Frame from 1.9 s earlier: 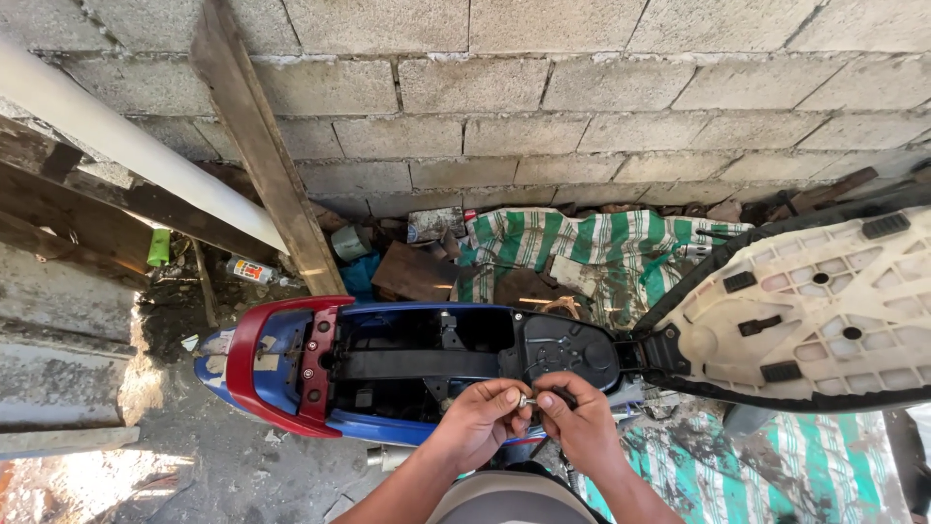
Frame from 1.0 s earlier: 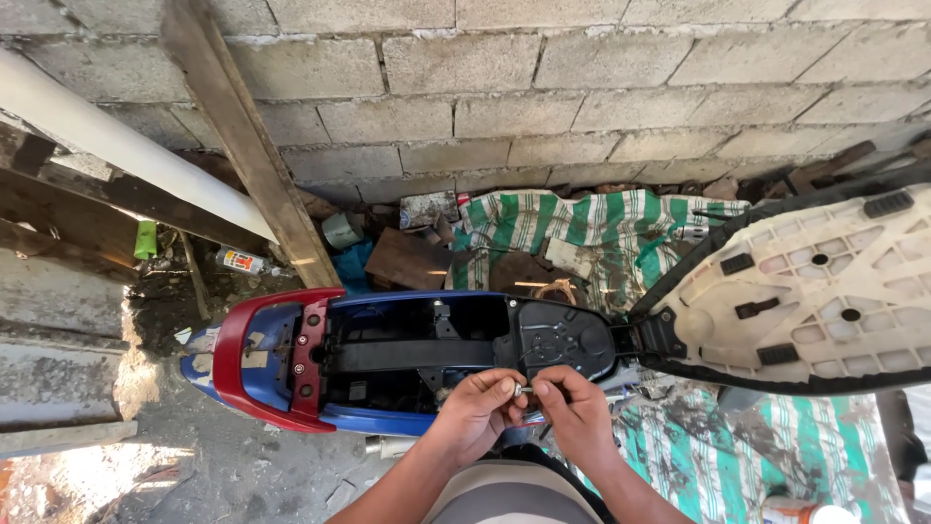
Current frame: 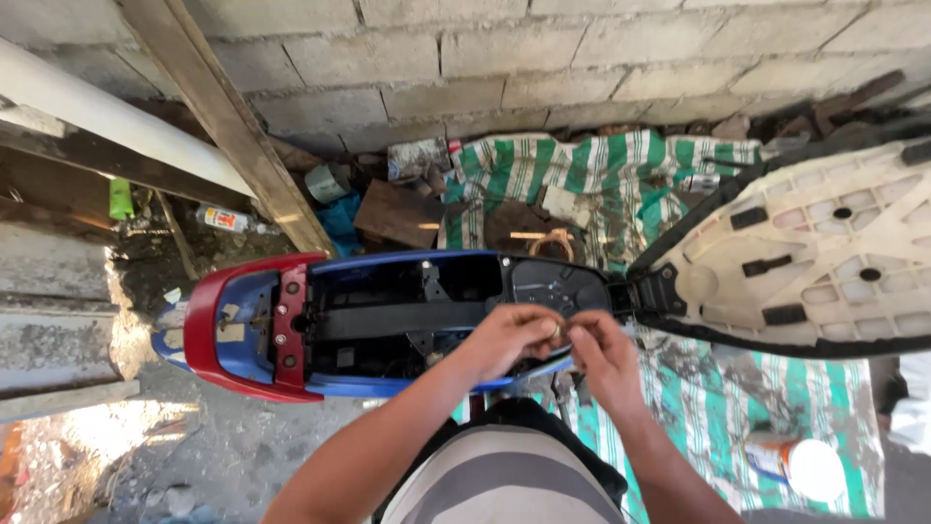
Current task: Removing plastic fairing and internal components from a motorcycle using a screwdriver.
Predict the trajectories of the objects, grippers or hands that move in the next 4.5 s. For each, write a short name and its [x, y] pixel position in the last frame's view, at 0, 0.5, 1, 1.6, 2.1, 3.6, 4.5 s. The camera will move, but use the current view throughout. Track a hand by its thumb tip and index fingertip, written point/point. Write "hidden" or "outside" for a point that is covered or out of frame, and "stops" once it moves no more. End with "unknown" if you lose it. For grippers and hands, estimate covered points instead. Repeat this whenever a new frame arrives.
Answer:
dark metal hex key: hidden [597, 359] [596, 342] hidden hidden [491, 272] [492, 275]
left hand: [555, 323]/[563, 320] [560, 340]/[558, 337] [552, 328]/[565, 323] [480, 279]/[481, 273] [506, 279]/[506, 273] [464, 290]/[473, 287] [467, 296]/[474, 292]
right hand: [579, 331]/[570, 325] [607, 381]/[599, 362] [615, 354]/[593, 340] [577, 248]/[569, 243] [533, 238]/[524, 246] [522, 256]/[519, 254] [512, 258]/[507, 255]

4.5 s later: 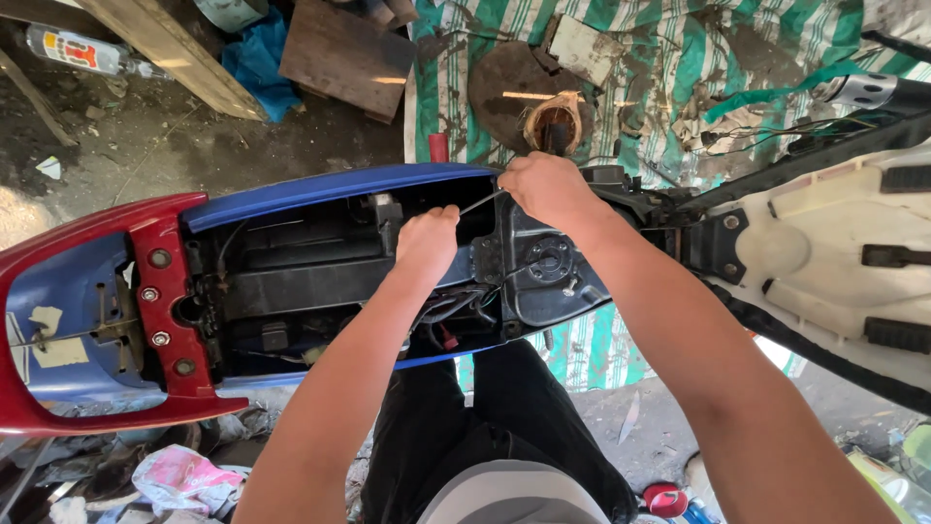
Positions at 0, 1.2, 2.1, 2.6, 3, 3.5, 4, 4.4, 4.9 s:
dark metal hex key: [479, 204] [507, 216] [509, 227] [508, 230] [507, 232] [505, 236] [505, 232] stops
left hand: [443, 228]/[453, 220] [502, 249]/[495, 257] [501, 259]/[507, 252] [479, 207]/[481, 181] [511, 212]/[503, 184] [498, 196]/[500, 184] [509, 206]/[509, 191] [497, 194]/[493, 184] [492, 196]/[488, 195]
right hand: [511, 187]/[503, 178] [520, 183]/[510, 182] [501, 312]/[497, 310] [562, 213]/[559, 192] [555, 204]/[547, 186] [506, 198]/[498, 186] [491, 218]/[477, 192] [532, 199]/[518, 184] [510, 199]/[505, 172]

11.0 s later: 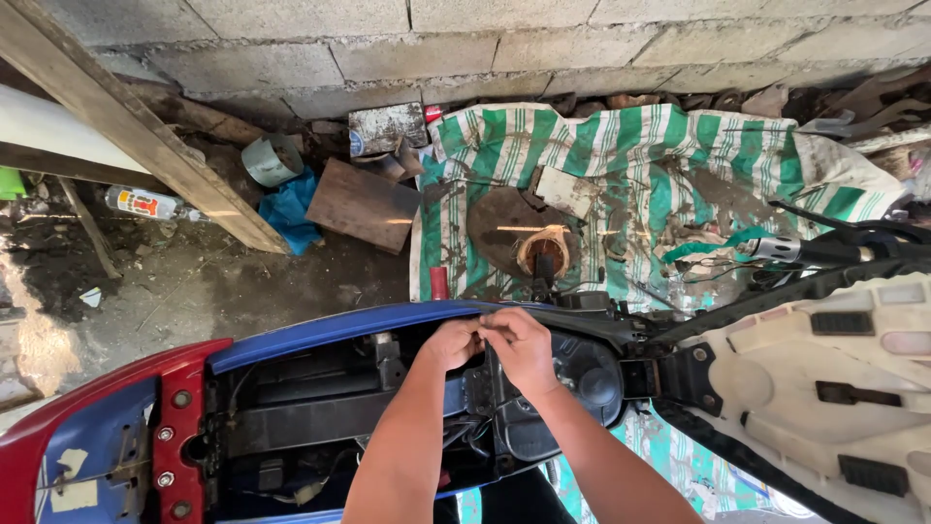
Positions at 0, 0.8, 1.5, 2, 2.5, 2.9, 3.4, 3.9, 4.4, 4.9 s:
dark metal hex key: [493, 367] [495, 366] [496, 364] [497, 368] [496, 371] [494, 363] [495, 364] [491, 360] [520, 377] [550, 395]
left hand: [489, 319]/[491, 322] [490, 318]/[493, 322] [492, 320]/[493, 324] [491, 322]/[491, 324] [489, 321]/[489, 323] [488, 321]/[488, 323] [492, 322]/[489, 325] [487, 318]/[488, 323] [464, 323]/[465, 318] [525, 388]/[517, 364]
right hand: [489, 325]/[488, 320] [491, 323]/[490, 314] [494, 325]/[484, 315] [493, 327]/[492, 318] [487, 330]/[482, 324] [499, 326]/[486, 320] [494, 325]/[492, 318] [490, 325]/[484, 320] [509, 314]/[510, 309] [528, 401]/[532, 388]

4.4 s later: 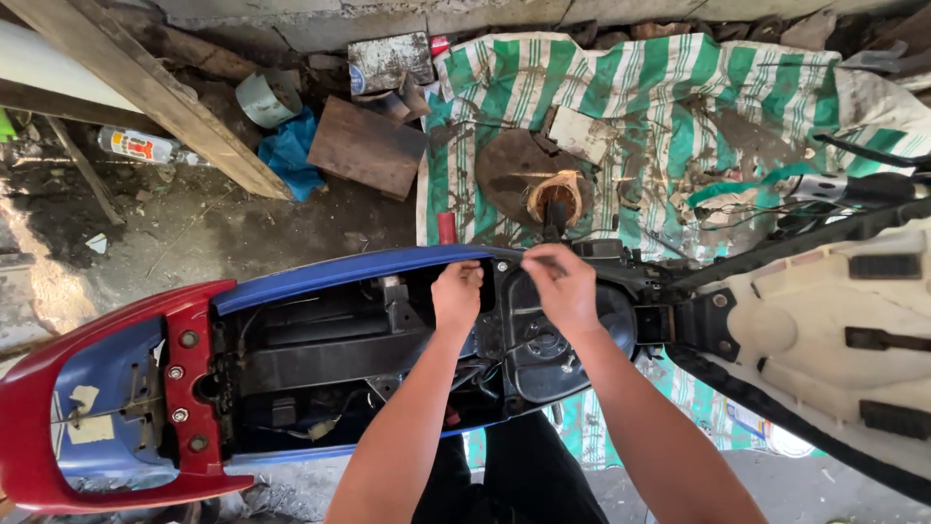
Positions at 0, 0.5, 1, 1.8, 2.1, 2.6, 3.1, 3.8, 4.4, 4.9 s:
silver bolt with washer: [502, 266] [502, 266] [512, 270] hidden hidden [500, 307] [563, 502] outside outside outside
dark metal hex key: [536, 326] [567, 344] [595, 383] [613, 389] [615, 384] [642, 391] [627, 505] outside outside outside
left hand: [476, 271]/[477, 266] [541, 337]/[533, 313] [510, 283]/[511, 275] [514, 272]/[509, 262] [511, 274]/[511, 264] [514, 312]/[509, 301] outside outside outside outside
right hand: [526, 261]/[527, 256] [544, 350]/[548, 337] [574, 384]/[579, 375] [599, 396]/[600, 387] [600, 386]/[599, 378] [616, 391]/[617, 392] [587, 518]/[590, 517] outside outside outside

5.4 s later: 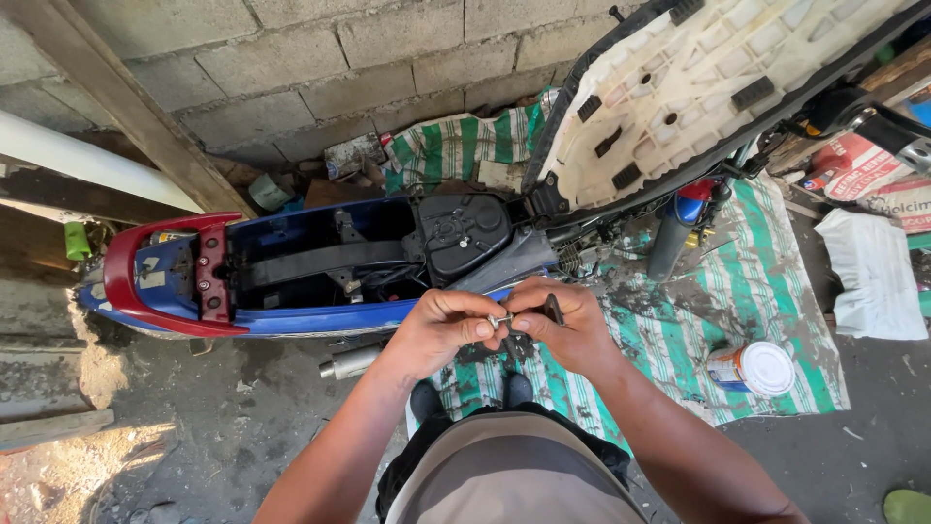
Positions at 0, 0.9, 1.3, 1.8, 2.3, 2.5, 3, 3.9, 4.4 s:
silver bolt with washer: [498, 320] [485, 317] [486, 314] [487, 310] [489, 298] [497, 296] [524, 293] [484, 244] [467, 249]
dark metal hex key: [553, 309] [534, 310] [537, 296] [522, 306] [548, 299] [555, 293] [576, 288] [507, 233] [554, 315]
left hand: [495, 330]/[503, 311] [479, 326]/[489, 308] [479, 322]/[490, 305] [483, 320]/[492, 305] [483, 307]/[492, 293] [491, 306]/[500, 292] [517, 303]/[522, 288] [480, 247]/[488, 239] [469, 243]/[476, 239]
right hand: [516, 312]/[504, 304] [499, 313]/[490, 299] [510, 304]/[496, 291] [507, 290]/[490, 295] [515, 297]/[500, 283] [527, 292]/[509, 277] [553, 291]/[537, 279] [508, 236]/[500, 244] [540, 318]/[546, 326]

